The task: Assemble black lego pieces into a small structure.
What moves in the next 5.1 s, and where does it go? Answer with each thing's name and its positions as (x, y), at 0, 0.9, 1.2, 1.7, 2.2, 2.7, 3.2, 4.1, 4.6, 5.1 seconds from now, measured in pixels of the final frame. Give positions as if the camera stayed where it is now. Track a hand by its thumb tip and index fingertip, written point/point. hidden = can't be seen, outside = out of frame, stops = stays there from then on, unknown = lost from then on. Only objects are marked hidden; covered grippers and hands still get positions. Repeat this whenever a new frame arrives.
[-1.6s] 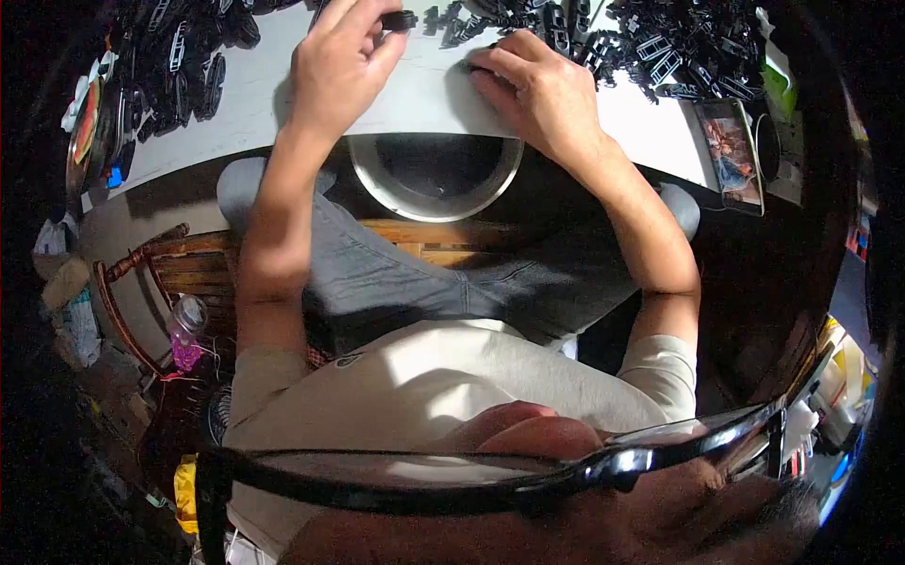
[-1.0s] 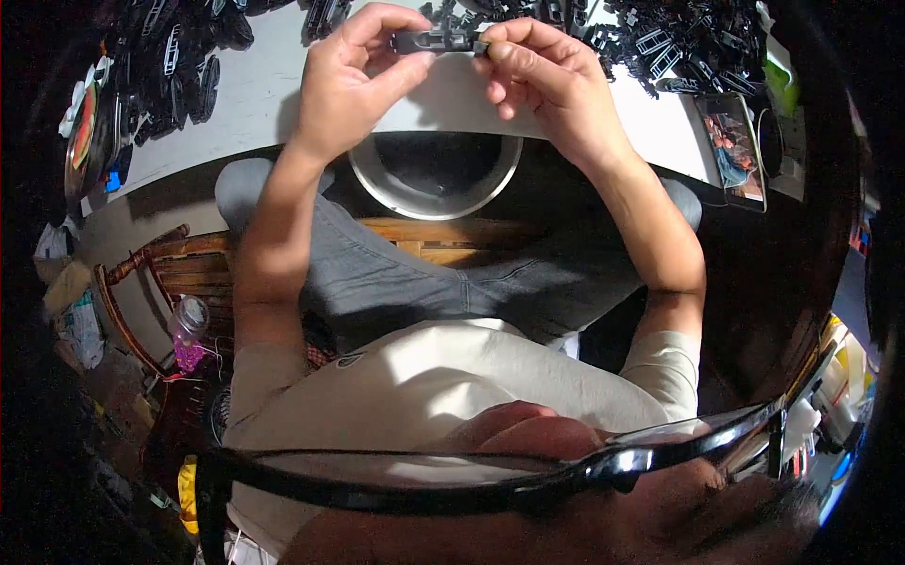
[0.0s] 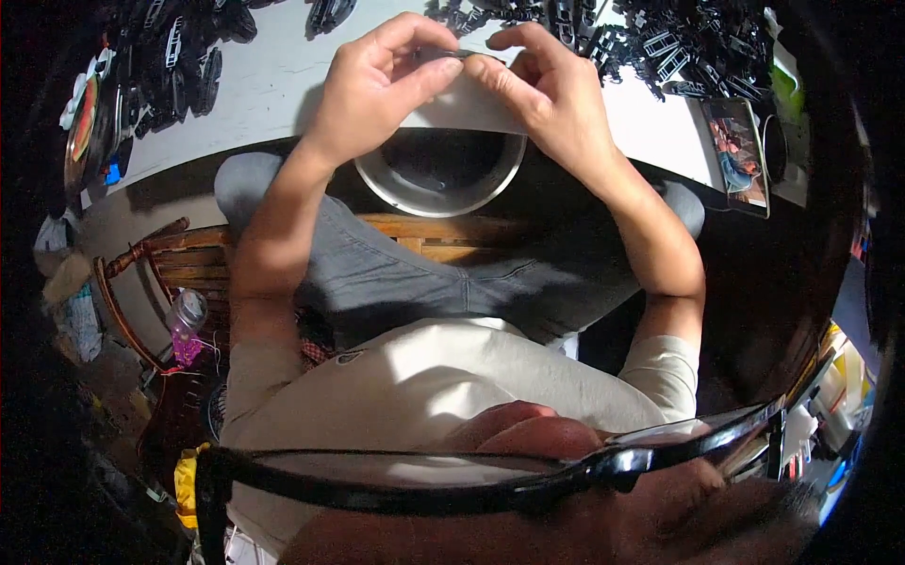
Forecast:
black oval plastic shell: hidden hidden hidden (376, 9) (410, 35) (439, 54) (444, 70) (445, 72) (440, 79) (451, 95)
small black plastic insert: hidden (501, 43) (484, 55) (482, 52) (500, 34) (488, 50) (470, 64) hidden hidden hidden
left hand: (449, 71)/(451, 46) (379, 19)/(378, 2) (400, 32)/(406, 2) (383, 26)/outside (410, 46)/(424, 21) (451, 69)/(457, 35) (456, 81)/(469, 49) (451, 88)/(461, 58) (452, 98)/(464, 67) (438, 100)/(453, 83)
right hand: (475, 65)/(497, 61) (521, 52)/(518, 31) (509, 59)/(501, 46) (502, 60)/(497, 42) (529, 25)/(503, 28) (511, 36)/(493, 51) (480, 61)/(475, 68) (477, 71)/(478, 77) (472, 76)/(475, 76) (458, 120)/(466, 111)

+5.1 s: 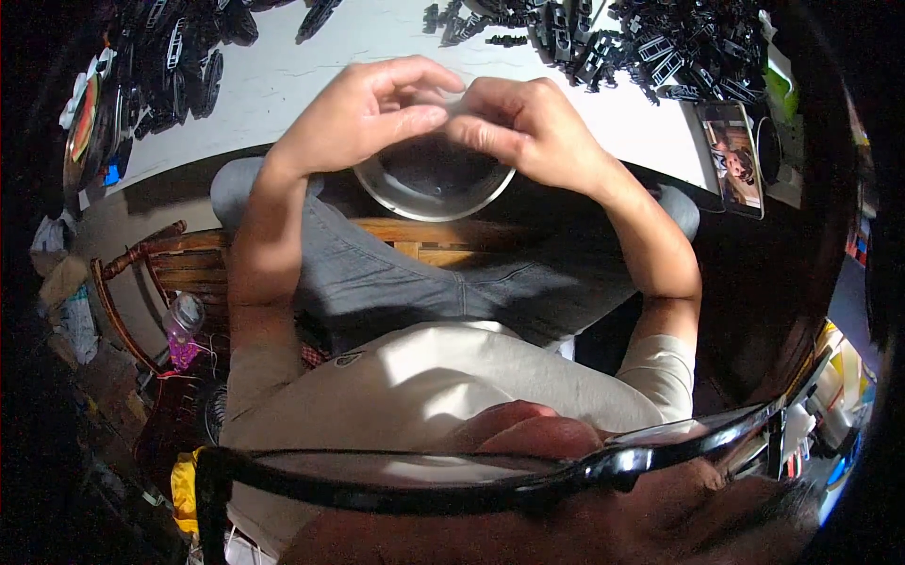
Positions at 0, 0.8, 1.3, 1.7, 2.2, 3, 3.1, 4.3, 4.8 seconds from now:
black oval plastic shell: (317, 18) (323, 10) (343, 10) (388, 44) (418, 58) (426, 75) (431, 72) (447, 77) (455, 92)
small black plastic insert: hidden (469, 51) (471, 56) (490, 49) (483, 52) (444, 65) (449, 62) hidden hidden
left hand: (437, 105)/(452, 89) (342, 6)/outside (346, 22)/(330, 2) (386, 52)/(379, 28) (434, 73)/(432, 43) (429, 78)/(434, 50) (424, 78)/(428, 50) (448, 92)/(458, 62) (435, 100)/(454, 83)
right hand: (457, 125)/(464, 117) (494, 63)/(497, 34) (486, 64)/(489, 52) (503, 48)/(501, 44) (510, 54)/(494, 47) (456, 89)/(467, 87) (451, 89)/(463, 85) (472, 74)/(472, 78) (453, 113)/(466, 100)

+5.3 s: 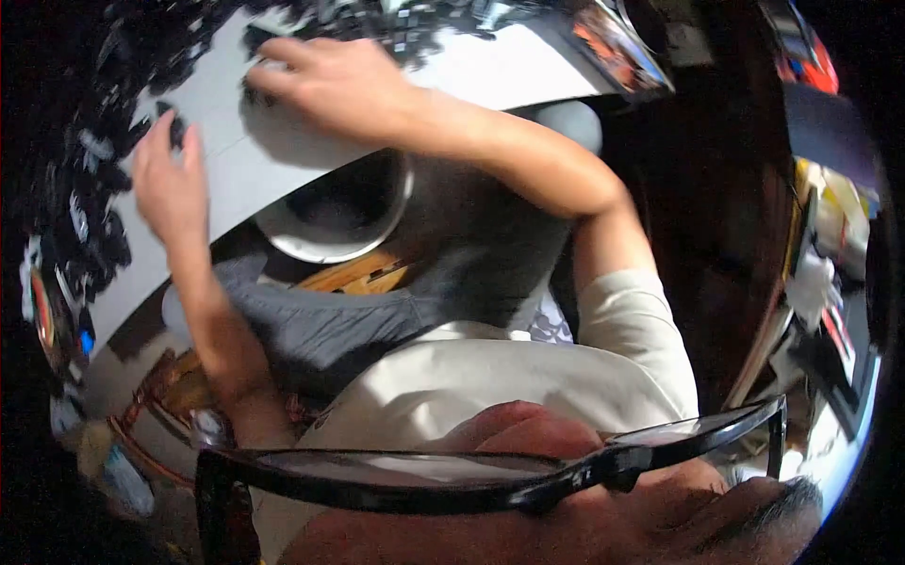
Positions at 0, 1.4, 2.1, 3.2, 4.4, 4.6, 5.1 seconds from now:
black oval plastic shell: (171, 124) (232, 143) (240, 153) (253, 141) (253, 139) (255, 137) (260, 132)
small black plastic insert: hidden (278, 111) (275, 134) (284, 111) (287, 118) (288, 115) (293, 113)
left hand: (192, 126)/(173, 110) (260, 147)/(254, 112) (272, 157)/(273, 122) (256, 152)/(255, 121) (285, 142)/(277, 111) stops
right hand: (295, 98)/(264, 76) (298, 128)/(290, 115) (302, 140)/(285, 132) (277, 140)/(276, 110) (290, 110)/(300, 118) (293, 105)/(301, 114) (296, 104)/(305, 110)

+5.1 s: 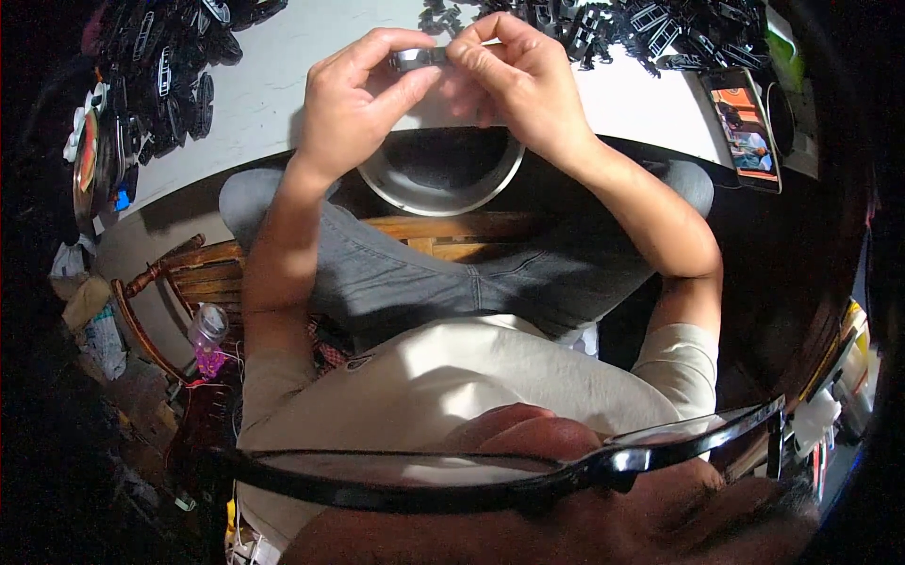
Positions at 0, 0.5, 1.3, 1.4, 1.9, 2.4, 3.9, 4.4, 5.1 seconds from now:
black oval plastic shell: hidden hidden outside outside outside (369, 28) (420, 57) (419, 63) hidden
left hand: (429, 78)/(428, 46) (411, 75)/(428, 53) outside outside outside (374, 40)/(375, 10) (434, 70)/(440, 32) (434, 76)/(440, 44) (315, 0)/outside
right hand: (454, 48)/(457, 58) (432, 79)/(454, 69) (433, 45)/(454, 25) (434, 43)/(454, 24) (476, 48)/(487, 31) (481, 68)/(489, 59) (469, 33)/(461, 39) (450, 52)/(448, 52) (430, 144)/(432, 103)

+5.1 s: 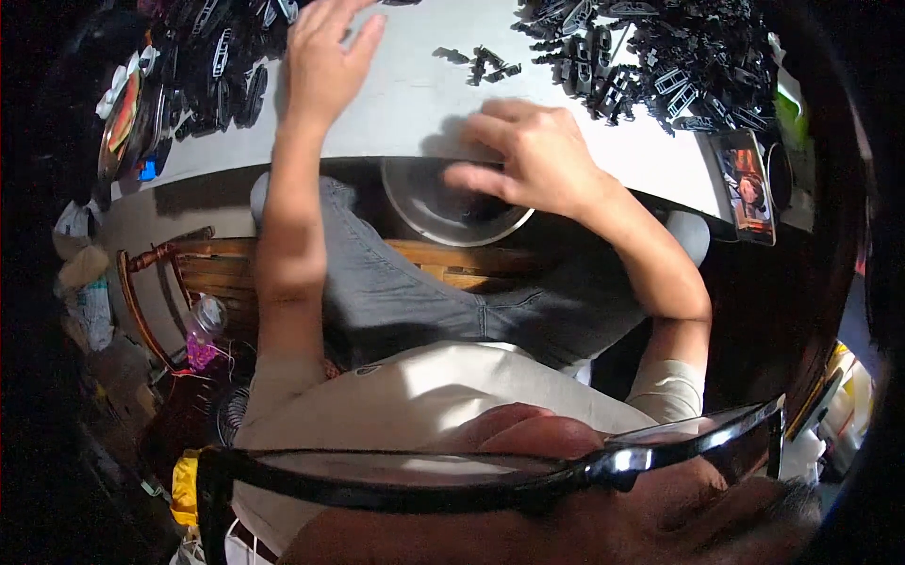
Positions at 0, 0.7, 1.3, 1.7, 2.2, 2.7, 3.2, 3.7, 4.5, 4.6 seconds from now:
black oval plastic shell: hidden hidden hidden (483, 78) (483, 78) (480, 70) (466, 64) (483, 92) (495, 103) (494, 105)
small black plastic insert: hidden hidden hidden hidden hidden (551, 88) (562, 86) (537, 97) (526, 100) (525, 103)
bunch of black plastic shells: hidden outside (409, 9) (431, 21) (390, 40) (383, 62) stops
left hand: (378, 21)/outside outside (433, 28)/outside (458, 51)/(458, 17) (492, 67)/(494, 31) (475, 84)/(487, 51) (467, 78)/(475, 56) (491, 107)/(495, 77) (495, 115)/(509, 85) (496, 120)/(509, 88)
right hand: (464, 174)/(470, 137) (448, 52)/(452, 44) (485, 59)/(494, 53) (500, 74)/(507, 62) (592, 91)/(608, 78) (557, 104)/(567, 91) (568, 98)/(569, 88) (564, 86)/(547, 94) (512, 137)/(526, 128) (513, 134)/(523, 128)

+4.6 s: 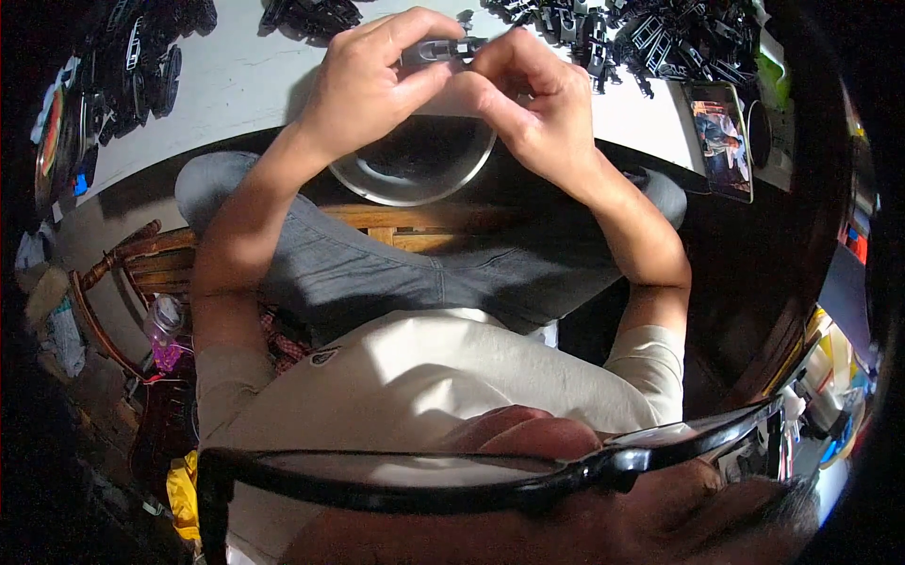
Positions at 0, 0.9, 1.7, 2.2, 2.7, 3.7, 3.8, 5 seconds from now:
black oval plastic shell: (438, 51) (438, 66) (417, 96) hidden hidden hidden hidden hidden
black oval plastic shell: hidden hidden (323, 31) (329, 33) (350, 37) (394, 49) (394, 49) hidden
small black plastic insert: hidden (460, 23) (460, 23) (465, 18) outside (427, 35) (424, 37) hidden
left hand: (441, 68)/(456, 32) (439, 81)/(465, 46) (413, 120)/(440, 91) (313, 43)/(320, 14) (345, 52)/(343, 29) (416, 64)/(417, 26) (419, 64)/(420, 27) (390, 52)/(407, 28)
right hand: (461, 83)/(472, 75) (473, 54)/(471, 63) (435, 124)/(461, 107) (456, 39)/(497, 32) (461, 16)/(484, 10) (462, 23)/(442, 31) (458, 27)/(441, 34) (421, 122)/(437, 98)

